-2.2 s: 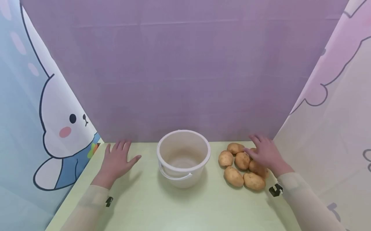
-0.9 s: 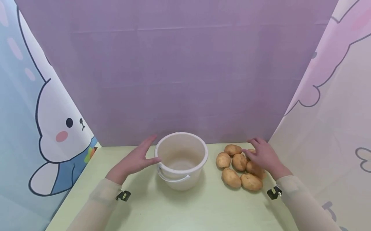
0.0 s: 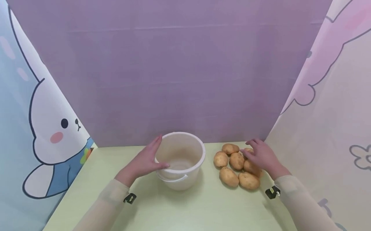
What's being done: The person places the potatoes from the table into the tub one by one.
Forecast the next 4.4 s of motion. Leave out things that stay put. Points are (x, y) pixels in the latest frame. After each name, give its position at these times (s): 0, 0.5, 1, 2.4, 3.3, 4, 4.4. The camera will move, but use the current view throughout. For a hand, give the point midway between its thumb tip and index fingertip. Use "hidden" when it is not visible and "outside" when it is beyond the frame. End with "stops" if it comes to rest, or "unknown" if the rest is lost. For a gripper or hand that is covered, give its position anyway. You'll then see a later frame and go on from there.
yellow-brown potato: (248, 153) (248, 153) (248, 153) (249, 152) (245, 141) (226, 132) (216, 131)
right hand: (243, 148) (245, 149) (246, 148) (243, 152) (239, 141) (221, 134) (210, 132)

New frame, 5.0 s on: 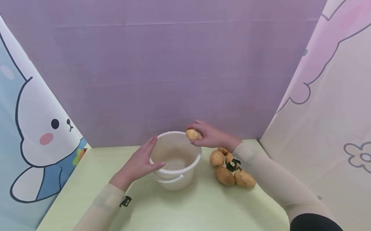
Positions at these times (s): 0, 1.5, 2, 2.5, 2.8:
yellow-brown potato: (194, 135) (170, 148) (168, 150) (180, 162) (180, 162)
right hand: (187, 137) (165, 150) stops

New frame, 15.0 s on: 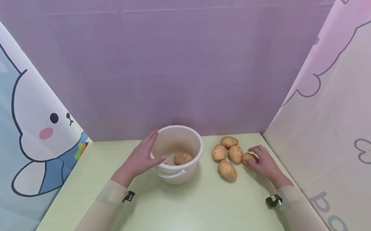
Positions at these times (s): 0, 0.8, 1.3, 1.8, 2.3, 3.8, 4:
oblong brown potato: (250, 160) (250, 160) (249, 159) (250, 158) (251, 151) (223, 131) (218, 130)
right hand: (246, 156) (244, 157) (243, 158) (244, 156) (245, 149) (215, 131) (210, 130)

